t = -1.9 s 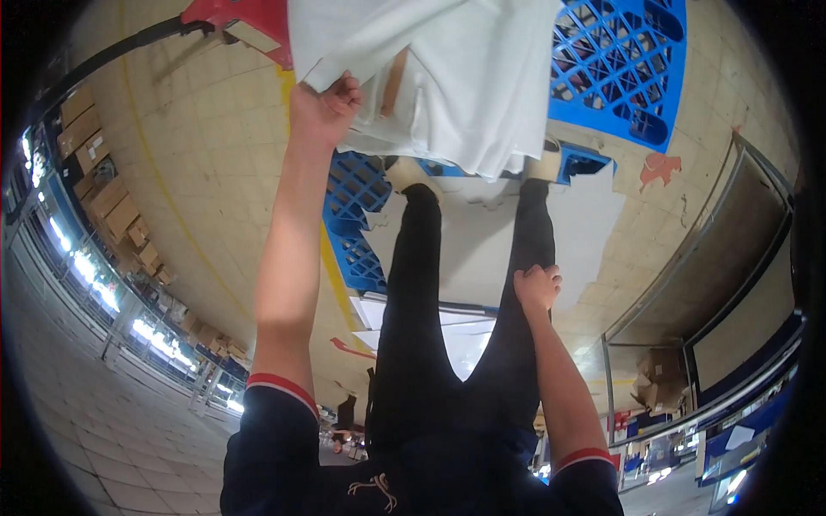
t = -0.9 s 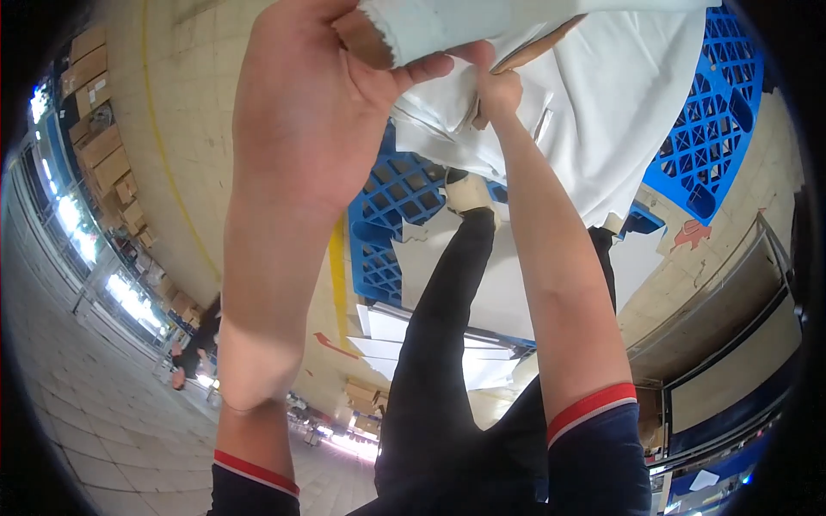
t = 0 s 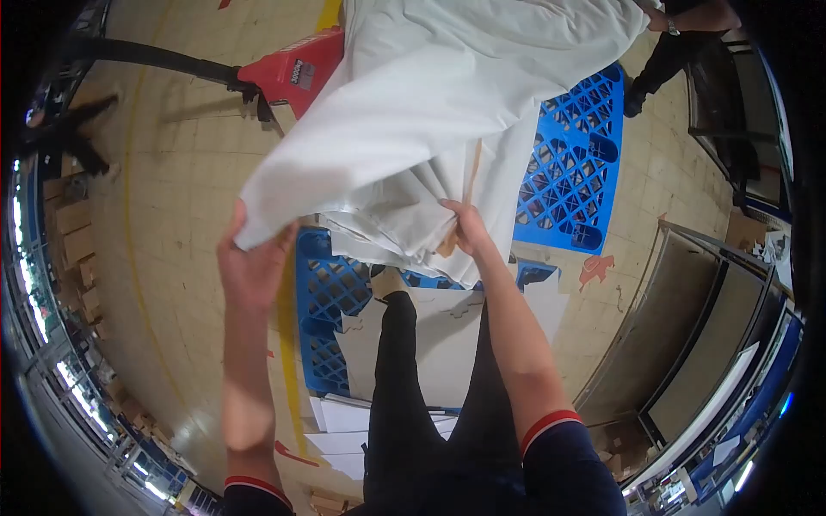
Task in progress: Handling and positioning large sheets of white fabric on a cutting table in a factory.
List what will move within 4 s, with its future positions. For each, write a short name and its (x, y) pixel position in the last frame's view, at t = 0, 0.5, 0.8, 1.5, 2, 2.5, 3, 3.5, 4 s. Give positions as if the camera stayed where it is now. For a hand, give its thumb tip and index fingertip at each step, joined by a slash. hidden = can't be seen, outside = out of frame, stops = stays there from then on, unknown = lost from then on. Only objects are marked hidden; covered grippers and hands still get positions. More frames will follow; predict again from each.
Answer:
large white fabric sheet with tan edge: (439, 110) (435, 110) (417, 121) (412, 143) (436, 113) (440, 119) (450, 121) (444, 178) (542, 167)
left hand: (238, 205)/(264, 185) (273, 187)/(303, 164) (198, 108)/(232, 82) (420, 256)/(444, 245) (225, 166)/(252, 140) (297, 258)/(311, 243) (259, 253)/(282, 237) (124, 292)/(132, 261) (257, 403)/(281, 382)
right hand: (446, 202)/(439, 204) (450, 204)/(449, 211) (455, 199)/(455, 206) (455, 215)/(455, 208) (459, 208)/(461, 206) (434, 219)/(435, 232) (443, 242)/(443, 259) (498, 352)/(490, 357) (482, 340)/(474, 351)

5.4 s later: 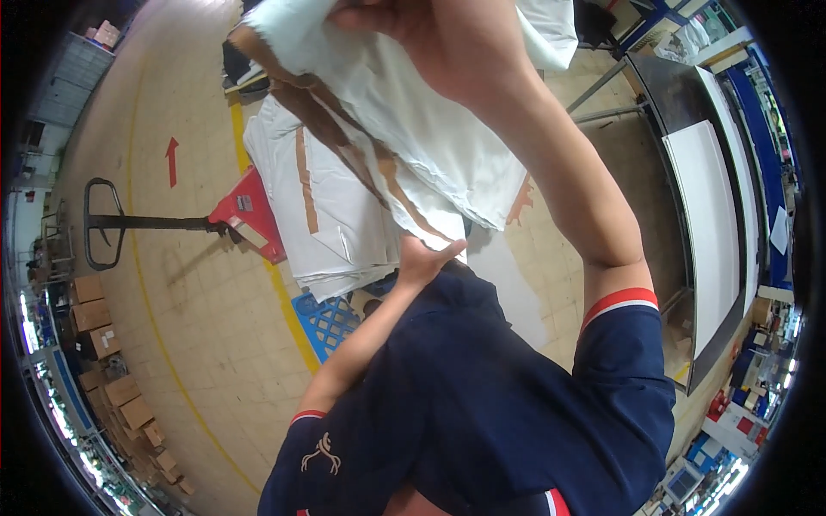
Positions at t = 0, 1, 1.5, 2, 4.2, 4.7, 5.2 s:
large white fabric sheet with tan edge: (413, 129) (448, 80) (531, 77) (531, 18) (605, 58) (453, 171) (505, 124)
left hand: (459, 236)/(431, 211) (443, 191)/(451, 189) (502, 218)/(532, 224) unknown
right hand: outside outside outside (708, 148)/(681, 122) (619, 226)/(612, 225) (735, 265)/(725, 255) (548, 266)/(561, 270)

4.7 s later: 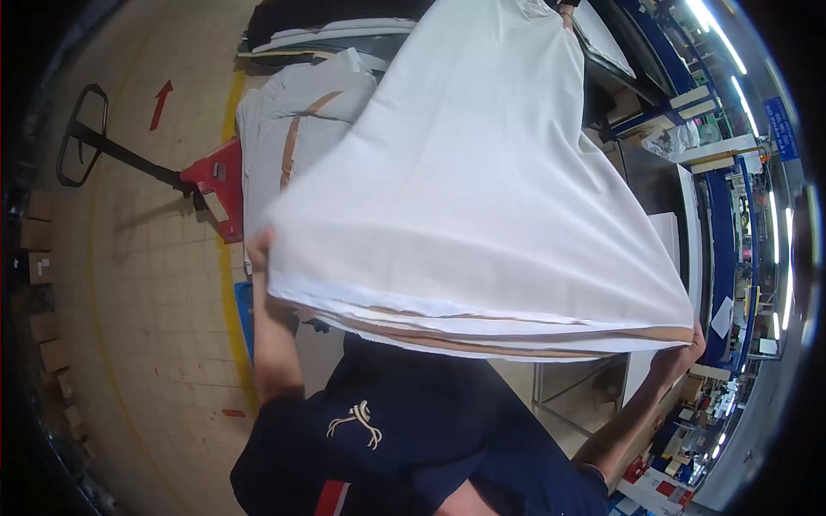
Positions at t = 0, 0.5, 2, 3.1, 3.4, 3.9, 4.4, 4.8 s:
large white fabric sheet with tan edge: (471, 193) (530, 167) (479, 166) (414, 112) (425, 142) (438, 116) (440, 137) (606, 131)
left hand: (275, 228)/(289, 217) (408, 216)/(410, 192) (643, 25)/(565, 104) unknown
right hand: (685, 316)/(676, 310) (536, 290)/(545, 297) (423, 308)/(415, 311) (379, 246)/(371, 244) (404, 284)/(398, 283) (427, 315)/(420, 314) (481, 335)/(477, 327) (510, 341)/(540, 271)

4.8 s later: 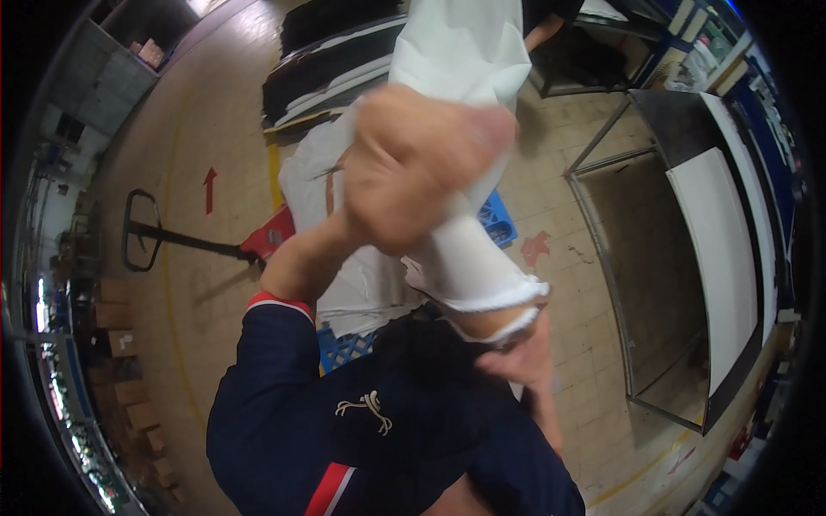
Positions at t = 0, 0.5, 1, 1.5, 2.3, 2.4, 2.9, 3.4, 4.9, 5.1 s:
large white fabric sheet with tan edge: (465, 103) (491, 116) (468, 171) (531, 171) (472, 165) (458, 160) (511, 189) (501, 131) (356, 157) (375, 148)
left hand: (462, 146)/(447, 196) (547, 255)/(510, 279) (600, 225)/(587, 226) (500, 245)/(506, 253) (355, 295)/(359, 296) (347, 292)/(352, 292) (405, 278)/(399, 275) (506, 294)/(478, 223) (63, 108)/(74, 85) (91, 94)/(107, 81)
right hand: (473, 355)/(503, 276) (467, 334)/(473, 324) (591, 292)/(592, 287) (667, 325)/(655, 321) (604, 236)/(616, 240) (599, 236)/(615, 238) (585, 325)/(592, 315) (499, 276)/(508, 271) (425, 317)/(421, 303) (444, 316)/(439, 308)

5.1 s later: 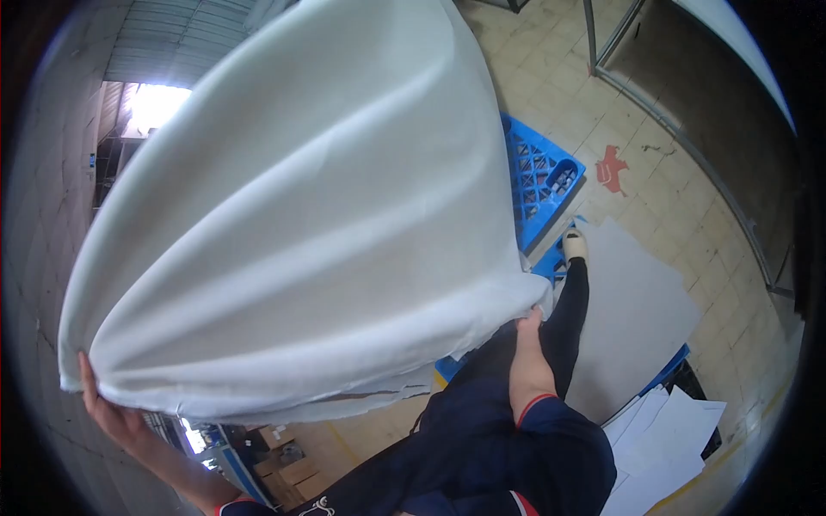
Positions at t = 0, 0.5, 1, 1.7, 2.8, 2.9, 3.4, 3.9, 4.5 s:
large white fabric sheet with tan edge: (323, 213) (360, 191) (381, 169) (373, 181) (346, 170) (345, 167) (280, 180) (326, 175) (307, 162)
left hand: (88, 364)/(93, 344) (148, 334)/(149, 319) (167, 342)/(166, 328) (163, 359)/(166, 346) (167, 356)/(171, 344) (166, 356)/(170, 343) (184, 354)/(190, 343) (321, 368)/(333, 361) (346, 375)/(333, 344)
right hand: (539, 300)/(531, 292) (640, 288)/(641, 278) (665, 286)/(655, 276) (670, 266)/(656, 257) (677, 216)/(665, 216) (681, 221)/(669, 224) (668, 243)/(672, 221) (407, 397)/(393, 389) (391, 380)/(392, 375)

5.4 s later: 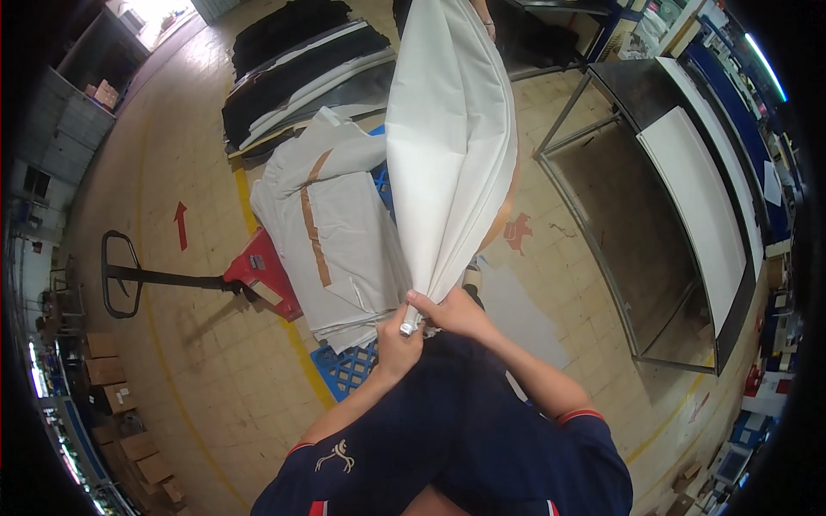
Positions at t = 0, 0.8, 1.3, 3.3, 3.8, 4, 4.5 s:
large white fabric sheet with tan edge: (452, 148) (449, 132) (431, 147) (533, 153) (568, 200) (488, 224) (572, 8)
left hand: (419, 319)/(413, 299) (395, 255)/(393, 243) (445, 19)/(450, 41) (420, 195)/(410, 179) (523, 305)/(510, 291) (354, 439)/(335, 432) outside
right hand: (415, 293)/(419, 299) (472, 249)/(460, 255) (478, 211)/(452, 217) (582, 132)/(574, 127) (622, 124)/(614, 131) (616, 169)/(606, 173) outside

